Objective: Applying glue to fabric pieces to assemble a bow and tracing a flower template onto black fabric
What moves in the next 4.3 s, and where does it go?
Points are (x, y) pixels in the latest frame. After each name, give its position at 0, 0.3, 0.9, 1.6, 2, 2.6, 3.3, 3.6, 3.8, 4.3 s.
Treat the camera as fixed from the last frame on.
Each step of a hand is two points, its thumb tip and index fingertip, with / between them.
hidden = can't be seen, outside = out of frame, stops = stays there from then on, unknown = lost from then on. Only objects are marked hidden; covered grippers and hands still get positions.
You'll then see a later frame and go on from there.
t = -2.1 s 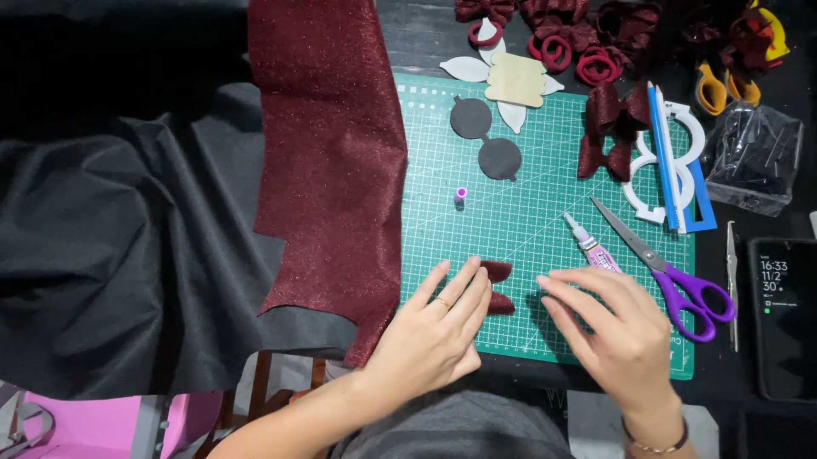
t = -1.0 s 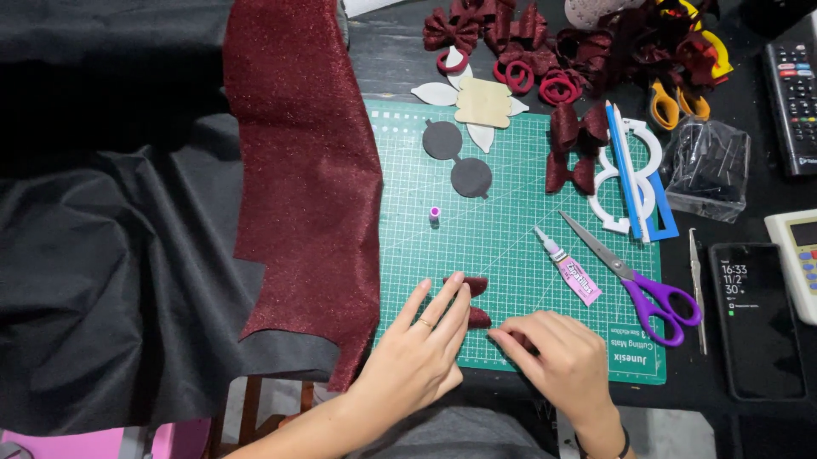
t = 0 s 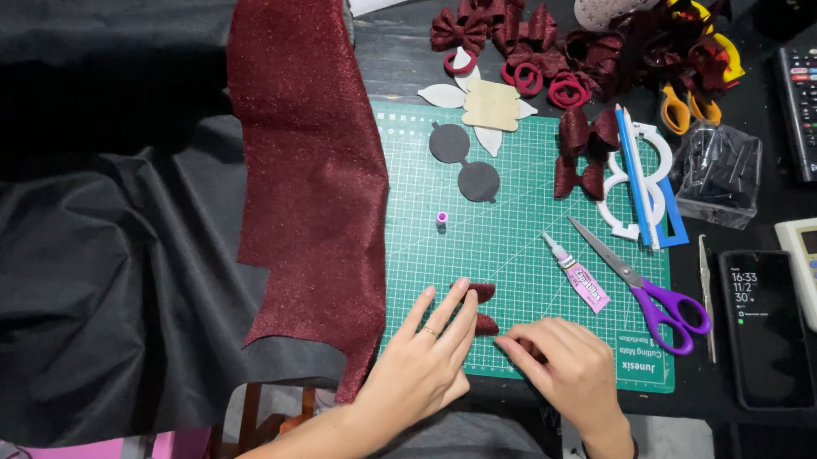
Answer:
black-backed double-circle bow cutout: (463, 162) (463, 162) (461, 171) (510, 284) stops
right hand: (500, 339)/(511, 344) (515, 310)/(523, 305) (464, 212)/(455, 185) (531, 329)/(524, 310) (543, 342)/(553, 343) (543, 341)/(549, 337) (543, 341)/(544, 339) (563, 351)/(559, 359) (571, 355)/(561, 366) (562, 349)/(552, 354)

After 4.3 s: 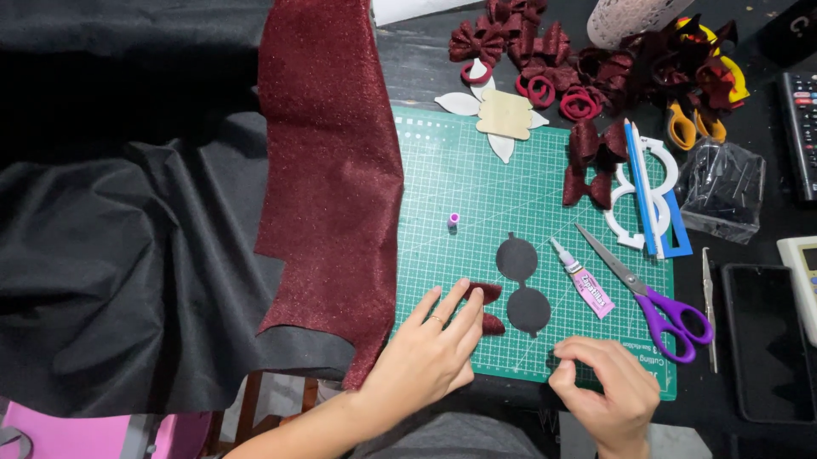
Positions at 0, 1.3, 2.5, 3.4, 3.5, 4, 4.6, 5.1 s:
burgundy glitter folded bow piece: (483, 309) (483, 308) (482, 310) (501, 323) (504, 325) (504, 327) hidden hidden
pink glue tube: (585, 282) (585, 282) (585, 282) (585, 282) (585, 282) (585, 282) (585, 282) (594, 300)
left hand: (470, 361)/(480, 310) (464, 355)/(477, 304) (480, 346)/(463, 290) (475, 322)/(479, 315) (475, 319)/(483, 313) (503, 329)/(500, 299) (493, 365)/(483, 360) (521, 383)/(523, 322)
right hand: (569, 349)/(558, 354) (571, 346)/(555, 347) (490, 344)/(497, 320) (528, 353)/(540, 297) (527, 347)/(541, 296) (525, 338)/(543, 297) (627, 223)/(632, 218) (583, 301)/(589, 290)

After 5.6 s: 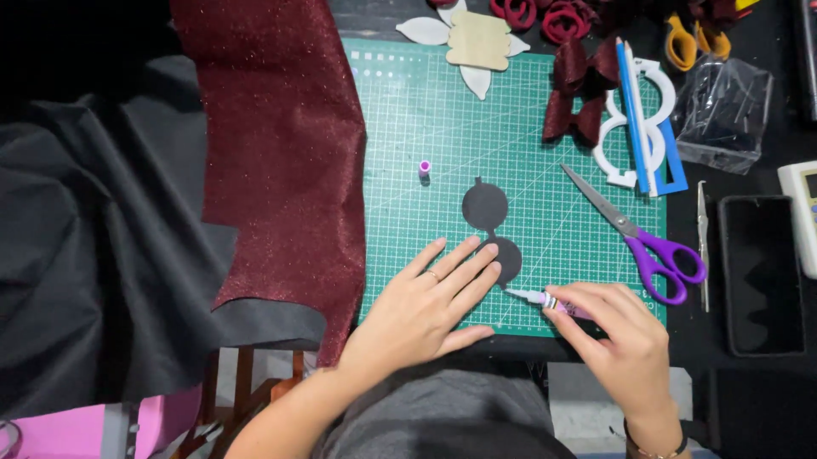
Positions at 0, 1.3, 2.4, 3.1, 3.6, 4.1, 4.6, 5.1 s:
black-backed double-circle bow cutout: (492, 233) (491, 232) (488, 237) (478, 249) (475, 245) stops
pink glue tube: (559, 305) (544, 304) (569, 254) (537, 231) (537, 231) (537, 231) (537, 231) (554, 247)
left hand: (495, 331)/(498, 266) (492, 325)/(499, 270) (474, 273)/(482, 270) (474, 295)/(465, 283) (471, 272)/(453, 273) (470, 269)/(454, 272) (471, 266)/(454, 271) (472, 264)/(478, 248)
right hand: (549, 308)/(551, 292) (563, 307)/(540, 297) (557, 252)/(569, 240) (501, 283)/(505, 278) (495, 267)/(508, 267) (489, 258)/(506, 261) stops

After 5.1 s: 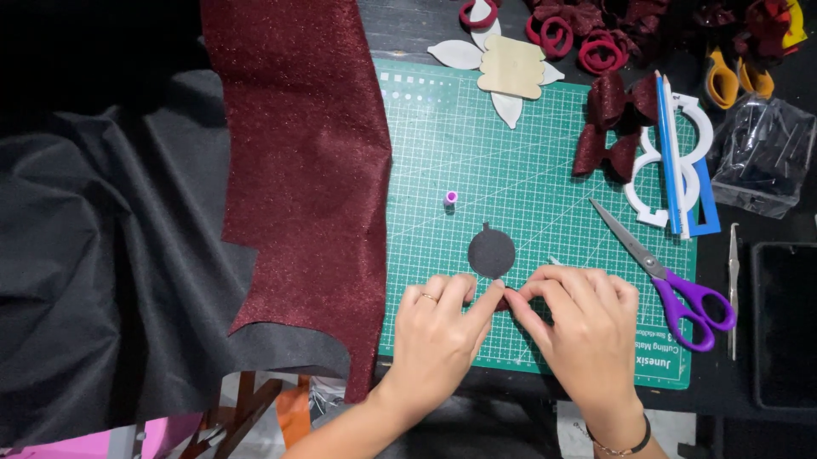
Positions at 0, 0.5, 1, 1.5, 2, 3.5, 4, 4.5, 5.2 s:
pink glue tube: (575, 282) (593, 302) (549, 243) (538, 239) (519, 233) (525, 244) (587, 259) (578, 269) (547, 241)
left hand: (493, 301)/(500, 286) (483, 293)/(496, 288) (484, 299)/(496, 285) (488, 295)/(494, 285) (489, 296)/(496, 286) (487, 295)/(495, 289) (484, 299)/(495, 287) (495, 311)/(497, 288) (493, 331)/(496, 289)
right hand: (506, 291)/(530, 300) (572, 302)/(594, 282) (535, 255)/(535, 230) (528, 247)/(524, 223) (549, 233)/(520, 224) (517, 244)/(502, 237) (577, 262)/(590, 250) (568, 272)/(580, 253) (514, 321)/(503, 300)

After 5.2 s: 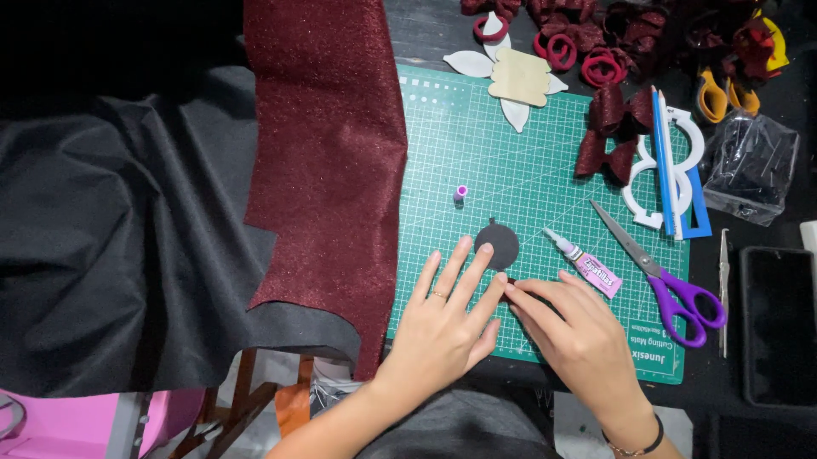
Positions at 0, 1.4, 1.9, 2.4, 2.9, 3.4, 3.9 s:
left hand: (497, 318)/(502, 277) (491, 316)/(502, 280) (501, 339)/(503, 285) (502, 343)/(501, 288) (497, 338)/(503, 290) stops
right hand: (518, 308)/(509, 287) (503, 243)/(508, 231) (509, 244)/(509, 238) (517, 256)/(514, 254) (516, 261)/(513, 258) (516, 262)/(513, 260) (529, 259)/(511, 260)

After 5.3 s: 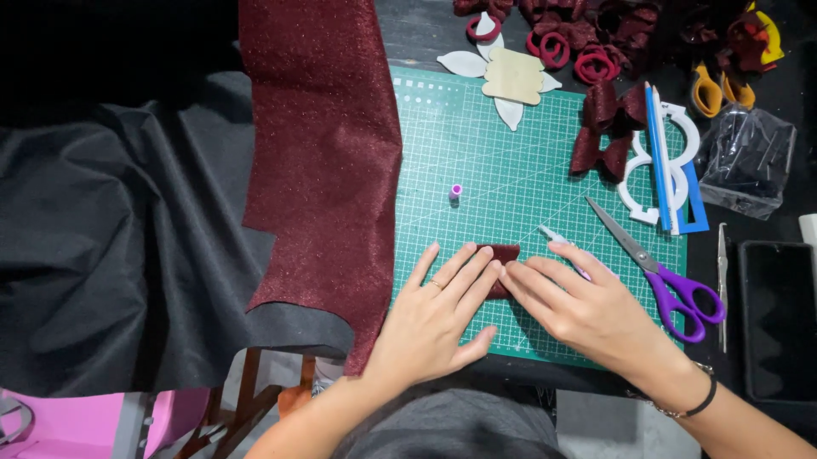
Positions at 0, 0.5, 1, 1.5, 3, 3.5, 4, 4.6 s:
pink glue tube: (568, 249) (568, 249) (594, 258) (601, 261) (601, 261) (601, 261) (602, 258) (570, 319)
small purple glue cap: (454, 191) (454, 191) (454, 191) (454, 191) hidden (505, 316) (501, 308) (499, 307)
right hand: (532, 288)/(507, 273) (558, 278)/(539, 267) (583, 260)/(589, 241) (576, 297)/(582, 295) (479, 205)/(449, 195) (512, 328)/(512, 312) (582, 262)/(597, 233) (575, 317)/(568, 307)

